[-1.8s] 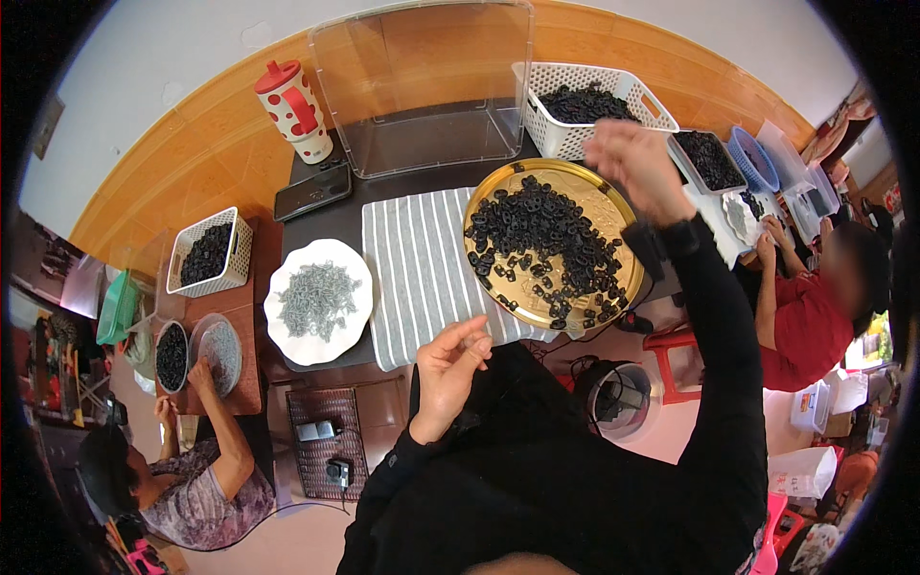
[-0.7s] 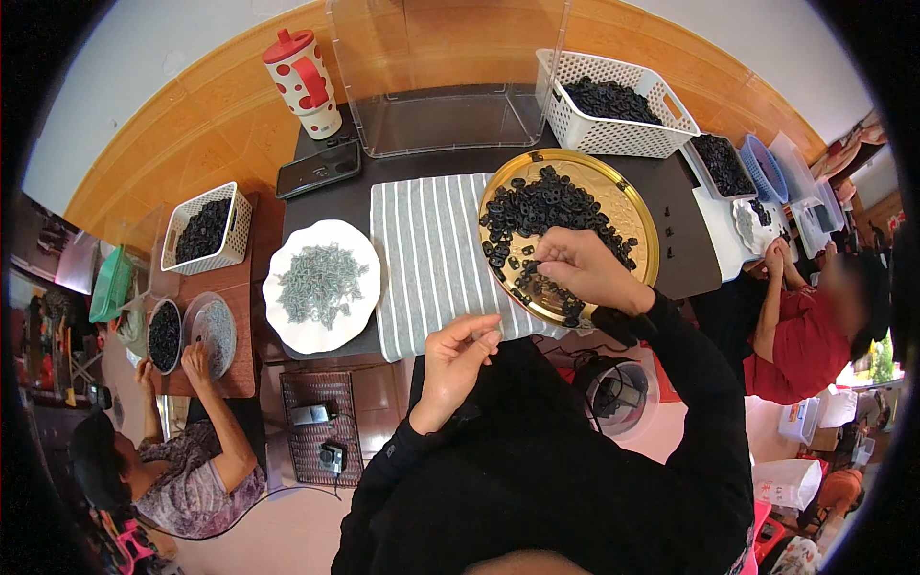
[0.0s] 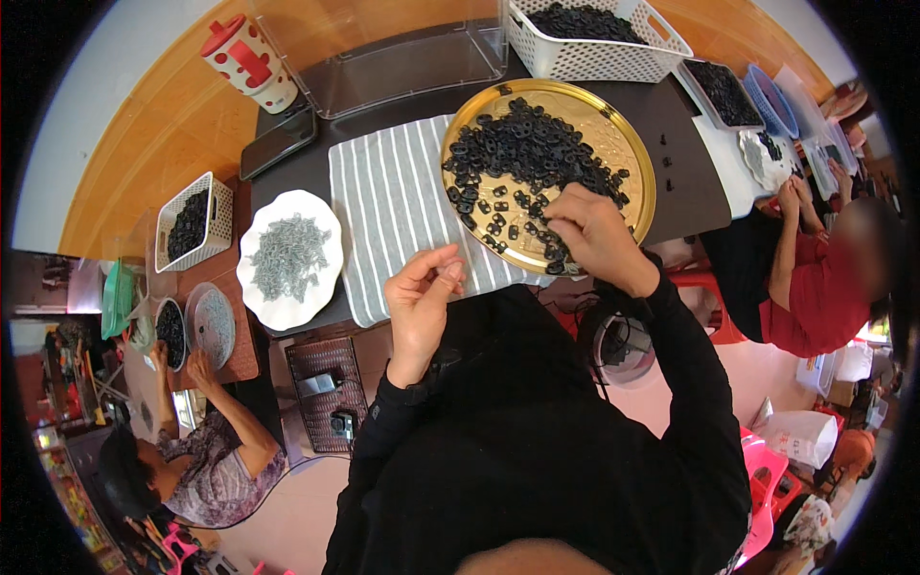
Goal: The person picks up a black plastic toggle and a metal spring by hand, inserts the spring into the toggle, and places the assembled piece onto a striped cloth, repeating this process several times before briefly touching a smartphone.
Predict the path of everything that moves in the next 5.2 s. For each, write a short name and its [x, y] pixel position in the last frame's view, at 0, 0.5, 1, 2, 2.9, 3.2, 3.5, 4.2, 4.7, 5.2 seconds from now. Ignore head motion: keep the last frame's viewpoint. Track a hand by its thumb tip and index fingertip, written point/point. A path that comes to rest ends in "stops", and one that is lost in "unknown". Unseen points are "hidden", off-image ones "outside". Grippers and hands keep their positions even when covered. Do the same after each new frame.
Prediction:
black oval plastic toggle shell: hidden hidden hidden [520, 262] [442, 254] stops
small black plastic toggle insert: hidden hidden hidden hidden hidden hidden [553, 255] [473, 273] [480, 278] [482, 278]
left hand: [456, 268]/[457, 248] [456, 273]/[457, 253] [463, 274]/[467, 254] [514, 272]/[520, 246] [438, 262]/[439, 239] [448, 265]/[445, 239] [506, 273]/[511, 253] [468, 276]/[470, 261] [476, 282]/[478, 263] unknown
right hand: [559, 222]/[555, 217] [622, 193]/[622, 184] [583, 234]/[581, 219] [531, 258]/[523, 259] [583, 239]/[580, 231] [580, 239]/[582, 234] [563, 252]/[573, 249] [596, 238]/[595, 235] [574, 262]/[568, 255] [582, 249]/[573, 240]

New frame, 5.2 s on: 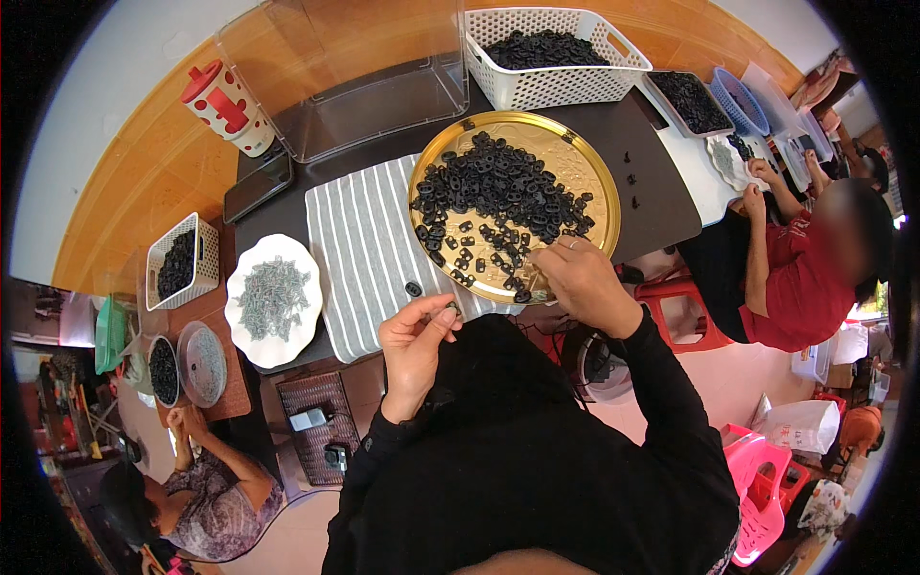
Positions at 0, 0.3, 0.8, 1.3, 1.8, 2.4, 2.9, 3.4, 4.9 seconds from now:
black oval plastic toggle shell: [413, 289] [413, 289] [413, 289] [413, 289] [413, 289] [412, 296] [412, 303] [407, 309] [414, 312]
small black plastic toggle insert: [453, 308] [455, 308] [467, 310] [451, 308] [440, 315] [393, 325] [401, 325] [397, 327] [423, 323]
right hand: [549, 273]/[539, 264] [541, 280]/[533, 270] [520, 284]/[511, 280] [463, 301]/[460, 301] [446, 310]/[450, 312] [434, 302]/[427, 286] [424, 302]/[417, 293] [432, 317]/[419, 310] [430, 302]/[431, 299]

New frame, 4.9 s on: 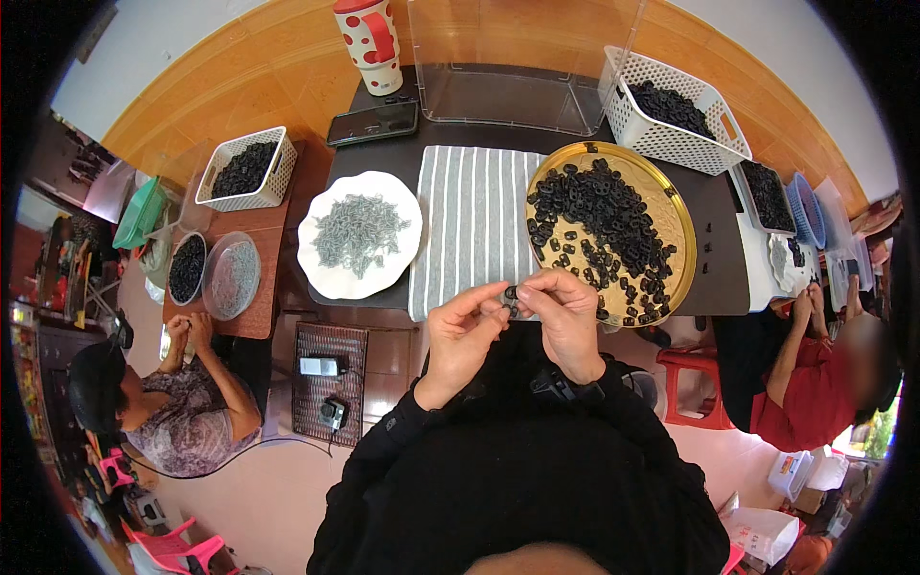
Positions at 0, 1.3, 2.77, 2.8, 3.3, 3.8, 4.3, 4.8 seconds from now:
black oval plastic toggle shell: [510, 293] [511, 296] [521, 312] [521, 312] [528, 312] hidden hidden hidden
left hand: [506, 314]/[506, 283] [506, 310]/[507, 284] [515, 325]/[520, 300] [515, 325]/[520, 300] [520, 323]/[524, 300] [511, 316]/[516, 289] [518, 324]/[524, 304] [538, 317]/[544, 296]
right hand: [525, 290]/[526, 287] [522, 301]/[523, 298] [526, 324]/[526, 305] [526, 325]/[526, 306] [534, 324]/[532, 311] [690, 169]/[687, 157] [635, 263]/[635, 252] [619, 287]/[620, 275]

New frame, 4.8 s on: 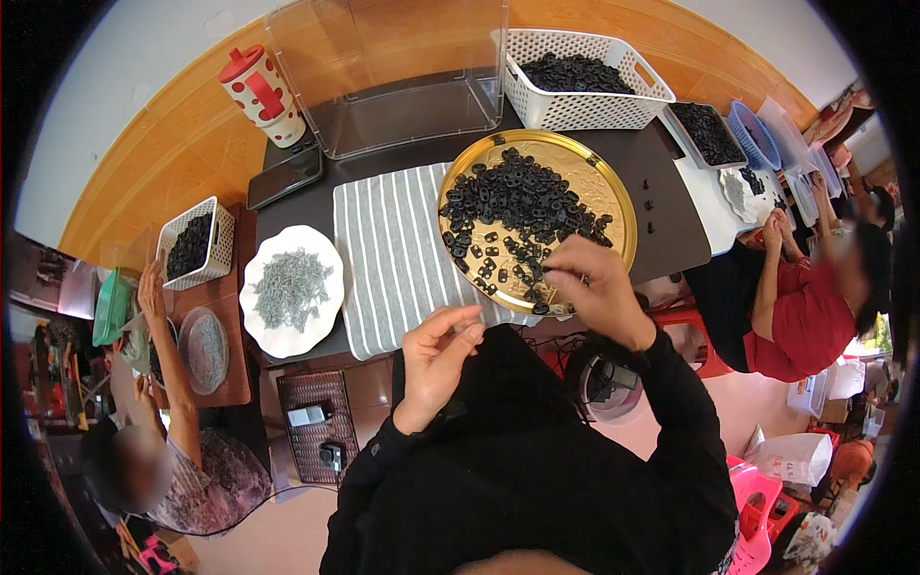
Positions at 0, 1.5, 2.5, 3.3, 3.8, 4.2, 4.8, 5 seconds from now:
black oval plastic toggle shell: [546, 270] [437, 298] stops
small black plastic toggle insert: hidden hidden [484, 335] [483, 330] [481, 329] [485, 332] [544, 296] [547, 291]
left hand: [476, 328]/[478, 306] [438, 296]/[444, 288] [482, 337]/[487, 320] [478, 331]/[484, 316] [477, 331]/[481, 316] [482, 332]/[487, 318] [540, 299]/[546, 293] [543, 298]/[545, 295]
right hand: [553, 277]/[549, 266] [524, 287]/[523, 283] [567, 302]/[562, 295] [569, 301]/[563, 294] [566, 304]/[562, 298] [561, 295]/[556, 284] [556, 293]/[564, 277] [559, 292]/[566, 278]

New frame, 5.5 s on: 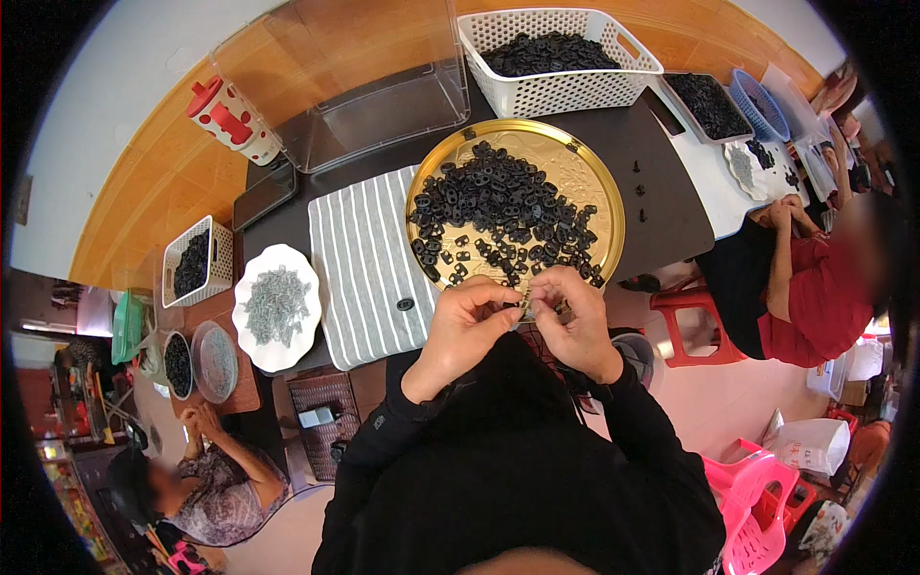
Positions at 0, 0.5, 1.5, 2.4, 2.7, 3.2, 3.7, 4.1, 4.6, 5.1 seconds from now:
black oval plastic toggle shell: [405, 303] [405, 303] [405, 303] hidden hidden [396, 296] [401, 319] [399, 332] [401, 339] [403, 343]
small black plastic toggle insert: [523, 306] [506, 309] [470, 332] [397, 343] [396, 344] [391, 343] [396, 343] [403, 342] hidden hidden
left hand: [515, 310]/[519, 303] [497, 314]/[505, 304] [470, 342]/[476, 315] [396, 352]/[388, 327] [396, 351]/[389, 328] [391, 351]/[383, 329] [397, 348]/[387, 323] [404, 350]/[392, 322] [408, 350]/[398, 326] [407, 354]/[397, 330]
right hand: [539, 302]/[537, 284] [516, 308]/[517, 301] [480, 330]/[471, 321] [431, 323]/[417, 315] [431, 313]/[404, 301] [411, 299]/[409, 291] [412, 317]/[403, 310] [411, 327]/[399, 323] [412, 337]/[399, 330] [416, 349]/[396, 330]

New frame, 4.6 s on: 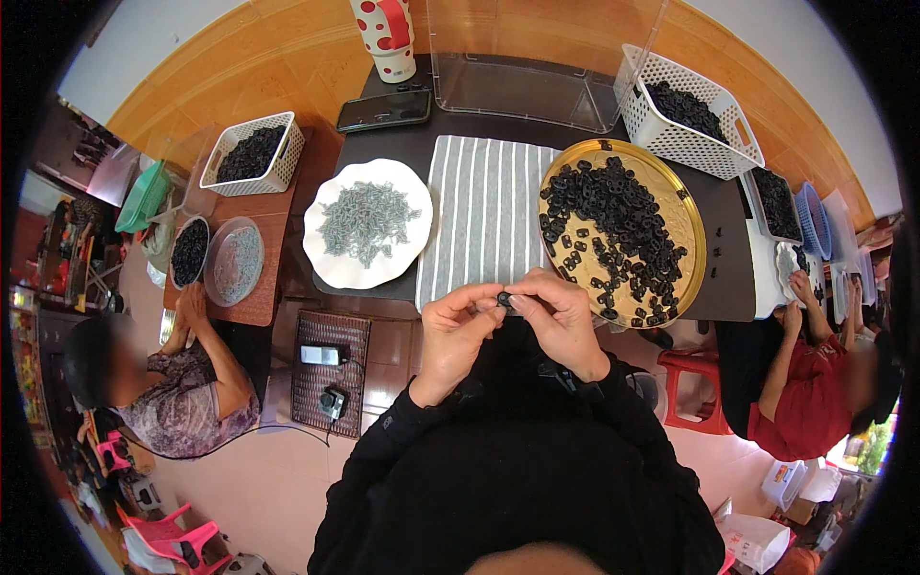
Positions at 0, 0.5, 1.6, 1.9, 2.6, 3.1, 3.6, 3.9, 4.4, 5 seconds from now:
black oval plastic toggle shell: [505, 299] [512, 303] [562, 323] hidden hidden hidden hidden hidden hidden hidden
black oval plastic toggle shell: hidden hidden hidden hidden hidden [561, 320] [534, 290] [527, 271] stops
small black plastic toggle insert: hidden hidden hidden hidden hidden hidden [609, 313] [604, 311] [598, 312] [553, 321]
left hand: [500, 312]/[500, 286] [505, 316]/[505, 289] [517, 322]/[520, 291] [512, 312]/[515, 284] [516, 314]/[520, 296] [547, 322]/[558, 310] [528, 292]/[531, 285] [516, 268]/[525, 257] [514, 285]/[521, 265] [548, 317]/[556, 307]
right hand: [515, 301]/[508, 290] [518, 313]/[514, 288] [571, 329]/[559, 314] [723, 155]/[711, 145] [619, 268]/[621, 262] [572, 332]/[576, 324] [620, 310]/[624, 305] [605, 320]/[614, 316] [605, 322]/[606, 311] [556, 327]/[562, 318]

